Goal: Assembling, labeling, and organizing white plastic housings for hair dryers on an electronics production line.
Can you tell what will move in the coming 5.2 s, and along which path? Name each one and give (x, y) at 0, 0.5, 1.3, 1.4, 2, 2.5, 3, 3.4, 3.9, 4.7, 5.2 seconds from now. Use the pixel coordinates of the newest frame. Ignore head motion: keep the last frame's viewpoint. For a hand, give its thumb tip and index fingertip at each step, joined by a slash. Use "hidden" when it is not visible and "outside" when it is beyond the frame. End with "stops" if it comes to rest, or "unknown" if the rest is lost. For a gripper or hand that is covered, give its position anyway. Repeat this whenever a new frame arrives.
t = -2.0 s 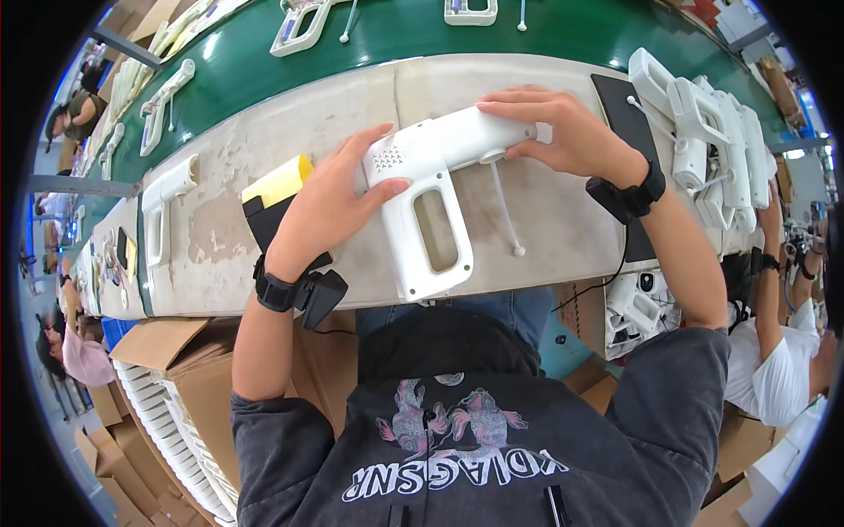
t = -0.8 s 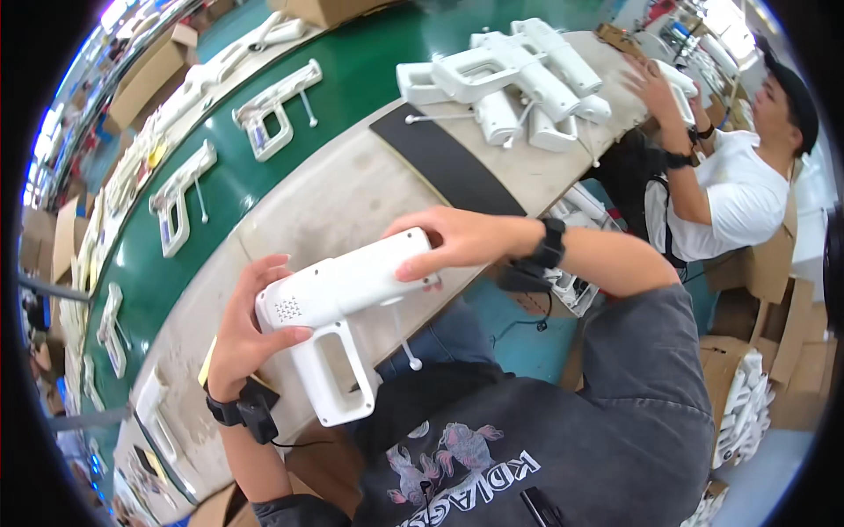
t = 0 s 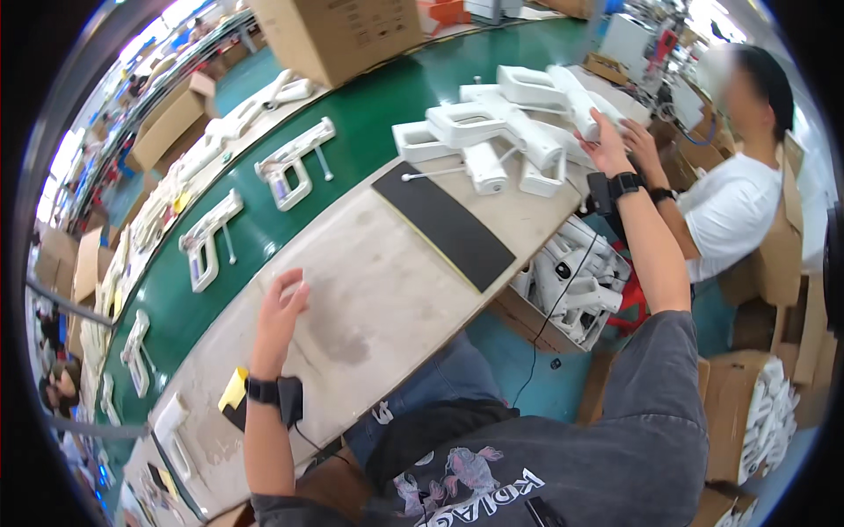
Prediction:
closed white gun-shaped housing: (561, 92) (566, 115) hidden hidden hidden hidden hidden hidden hidden hidden hidden
white housing half with motor and battery: (295, 158) (295, 158) (291, 241) (300, 273) (301, 308) stops
black foam pad sheet on yellow backing: (237, 403) (237, 403) (237, 403) (237, 403) (253, 420) (257, 425) (251, 411) (249, 415) (253, 412) (254, 411) (228, 392)
small black foam pad: hidden hidden hidden hidden (231, 407) (254, 333) (290, 294) (275, 305) stops
small black foam pad: hidden hidden hidden hidden hidden hidden hidden hidden (262, 386) (288, 355) (298, 356)
left hand: (303, 283)/(301, 270) (311, 191)/(266, 191) (314, 294)/(254, 277) (333, 326)/(272, 314) (258, 412)/(250, 412) (277, 429)/(266, 421) (263, 405)/(260, 399) (272, 408)/(261, 405) (272, 411)/(259, 407) (255, 407)/(231, 404) (200, 404)/(172, 403)
right hand: (594, 108)/(587, 115) (598, 116)/(604, 135) (437, 266)/(424, 252) (408, 277)/(391, 265) (283, 378)/(257, 376) (281, 344)/(268, 330) (303, 296)/(290, 281) (286, 386)/(274, 372) (289, 389)/(274, 371) (314, 352)/(297, 334) (326, 360)/(307, 339)

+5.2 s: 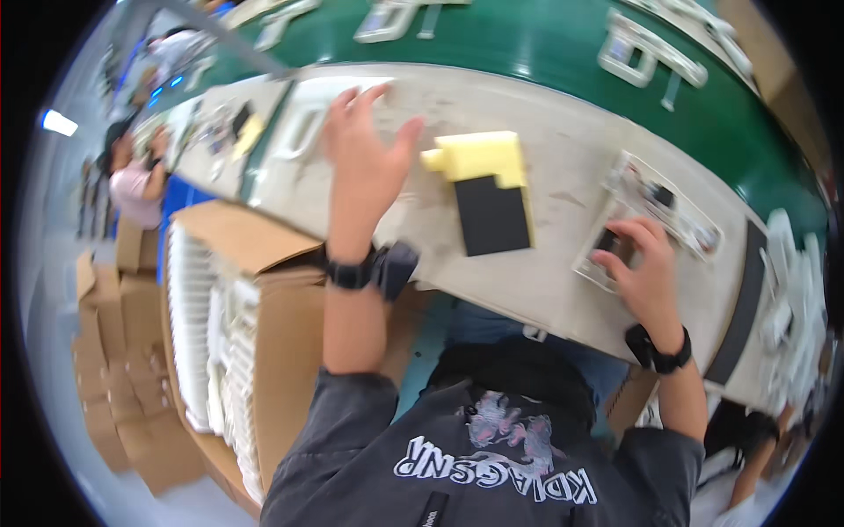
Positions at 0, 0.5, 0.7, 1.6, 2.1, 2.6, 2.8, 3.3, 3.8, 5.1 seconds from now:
white housing half with motor and battery: (649, 211) (649, 211) (649, 211) (649, 211) (645, 217) (648, 218) (648, 218) (639, 213) (746, 291) hidden
white housing half with motor and battery: (649, 53) (649, 53) (649, 53) (649, 53) (649, 53) (649, 53) (649, 53) (649, 53) (649, 53) (671, 60)
white housing cover shell: (316, 103) (321, 95) (316, 89) (657, 196) (652, 204) (654, 205) (655, 204) (648, 202) (762, 288) hidden
left hand: (413, 125)/(373, 88) (319, 126)/(321, 127) (305, 125)/(275, 125) (648, 187)/(632, 106) (629, 196)/(640, 155) (628, 201)/(642, 157) (627, 200)/(641, 156) (617, 204)/(624, 154) (697, 236)/(712, 164) (667, 89)/(630, 36)
right hand: (595, 258)/(608, 227) (654, 302)/(654, 293) (677, 295)/(678, 289) (704, 244)/(718, 195) (692, 251)/(701, 204) (696, 249)/(701, 201) (696, 245)/(701, 199) (686, 239)/(692, 193) (762, 362)/(771, 317) (786, 407)/(800, 398)

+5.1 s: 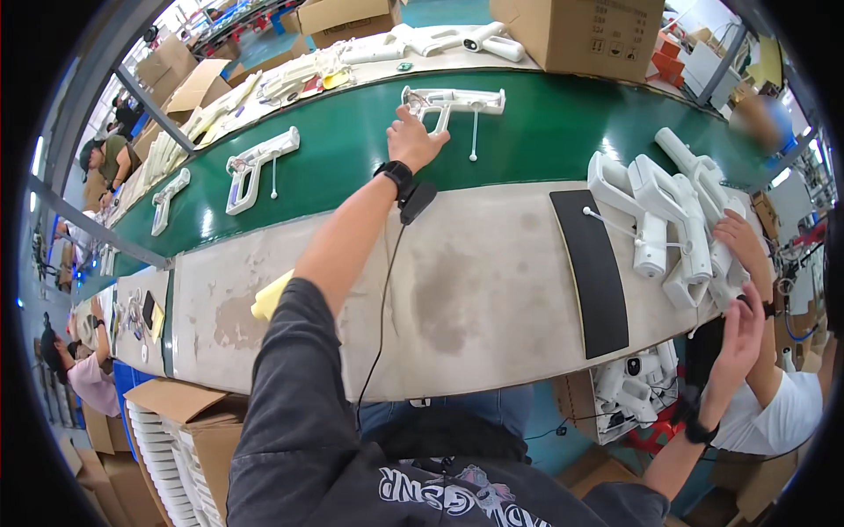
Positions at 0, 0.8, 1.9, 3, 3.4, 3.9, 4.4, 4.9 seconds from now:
white housing half with motor and battery: (444, 105) (390, 294) (397, 293) stops
black foam pad sheet on yellow backing: (270, 298) (270, 298) (299, 342) (283, 317) (283, 317) (283, 317) (288, 321) (286, 330)
small black foam pad: hidden hidden (312, 337) (442, 212) (429, 227) (428, 230) (397, 272) (387, 275)
left hand: (444, 136)/(397, 111) (401, 361)/(348, 323) (323, 363)/(306, 336) (401, 280)/(405, 265) (395, 277)/(397, 261) (401, 285)/(403, 266) (296, 300)/(272, 277) (299, 333)/(292, 322)
right hand: (729, 307)/(743, 285) (488, 319)/(474, 300) (320, 342)/(304, 323) (448, 226)/(446, 210) (432, 237)/(430, 221) (430, 240)/(430, 224) (403, 279)/(396, 264) (382, 286)/(370, 264)

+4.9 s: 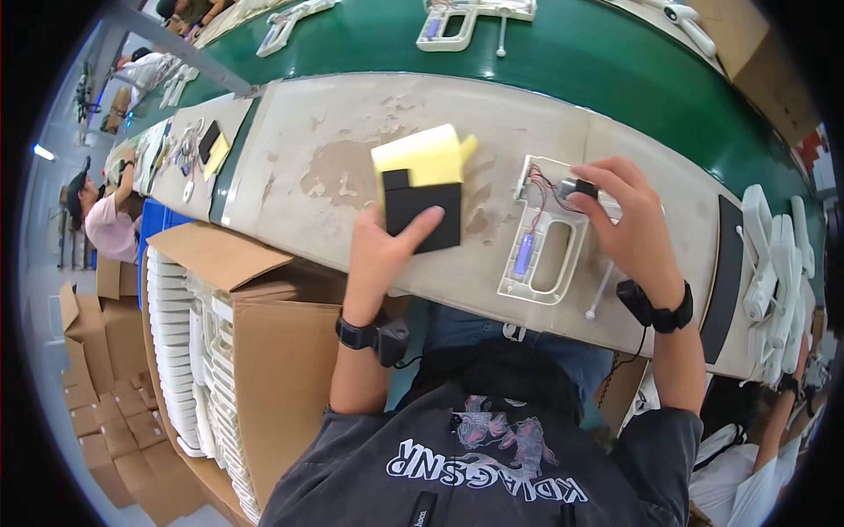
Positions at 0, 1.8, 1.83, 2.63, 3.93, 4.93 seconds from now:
black foam pad sheet on yellow backing: (422, 204) (429, 187) stops
white housing cover shell: hidden (200, 317) (200, 317) (113, 331) (570, 199) (565, 202)
small black foam pad: (396, 179) (524, 256) (524, 256) (524, 256) hidden hidden
left hand: (439, 214)/(424, 196) (199, 360)/(194, 348) (196, 355)/(189, 343) (129, 348)/(132, 341) (548, 207)/(559, 146) (543, 208)/(549, 154)
right hand: (577, 199)/(575, 170) (602, 215)/(561, 194) (608, 209)/(570, 189) (643, 236)/(622, 190) (650, 241)/(656, 187) (644, 235)/(643, 189)

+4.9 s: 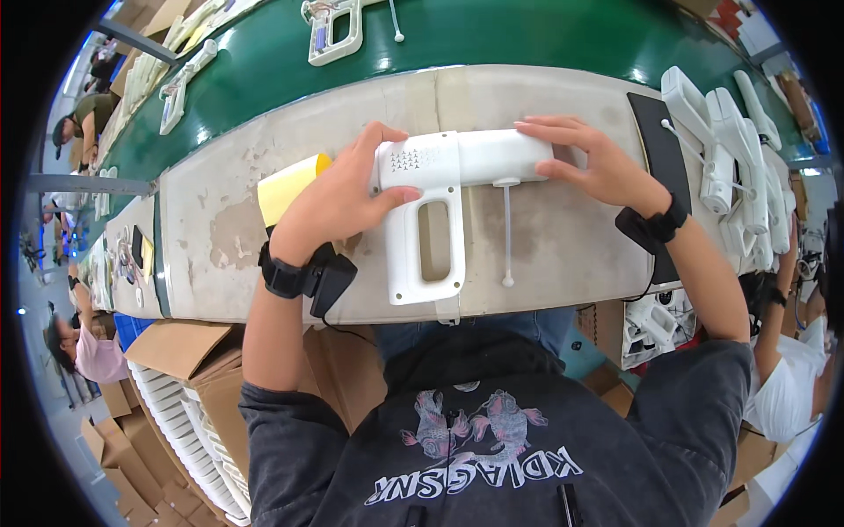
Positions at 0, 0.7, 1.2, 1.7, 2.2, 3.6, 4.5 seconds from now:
white housing half with motor and battery: (451, 190) (648, 171) (778, 207) hidden hidden hidden hidden
white housing half with motor and battery: (340, 18) (340, 18) (366, 3) (374, 4) outside (420, 170) (420, 170)
black foam pad sheet on yellow backing: (283, 200) (283, 200) (283, 200) (283, 200) (283, 200) (309, 300) (528, 367)
white housing cover shell: (443, 174) (641, 149) (780, 204) hidden hidden hidden hidden
strip of yellow backing paper: hidden hidden hidden hidden hidden (300, 248) (583, 376)
left hand: (412, 194)/(402, 135) (415, 112)/(392, 37) (347, 47)/(317, 33) (392, 35)/(312, 28) (407, 36)/(320, 15) (321, 312)/(306, 279) (518, 351)/(514, 332)
right hand: (544, 174)/(524, 124) (739, 226)/(724, 184) (784, 234)/(778, 229) (777, 266)/(777, 259) (691, 232)/(689, 217) (395, 268)/(361, 260) (606, 339)/(598, 339)

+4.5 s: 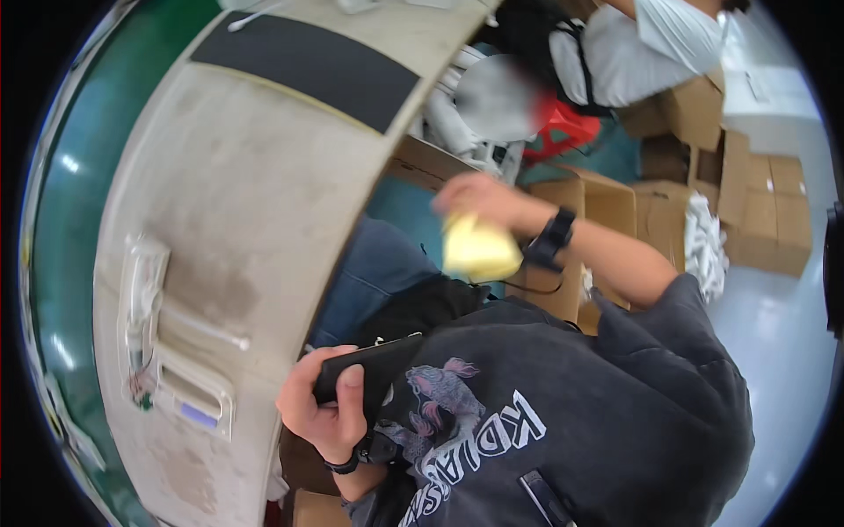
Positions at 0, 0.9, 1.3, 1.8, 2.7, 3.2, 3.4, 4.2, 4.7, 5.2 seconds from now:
black foam pad sheet on yellow backing: (369, 372) (311, 379) (282, 465) (264, 473) (258, 481) (247, 486) (246, 486) (266, 512) (255, 509) (209, 490)
small black foam pad: hidden hidden (278, 418) (132, 306) (133, 332) (132, 362) stops
small black foam pad: hidden hidden hidden hidden hidden hidden (255, 406) (282, 441) (215, 382) (217, 380)
left hand: (350, 366)/(330, 354) (313, 367)/(291, 362) (279, 434)/(270, 429) (261, 449)/(251, 438) (273, 451)/(249, 441) (254, 453)/(236, 442) (253, 445)/(232, 438) (284, 469)/(259, 462) (264, 480)/(242, 473) (206, 472)/(194, 478)
right hand: (456, 203)/(452, 210) (416, 274)/(397, 266) (304, 391)/(261, 408) (155, 308)/(144, 303) (142, 321)/(127, 324) (172, 374)/(151, 382) (253, 424)/(232, 442) (288, 455)/(264, 464) (215, 378)/(200, 409) (214, 371)/(203, 409)

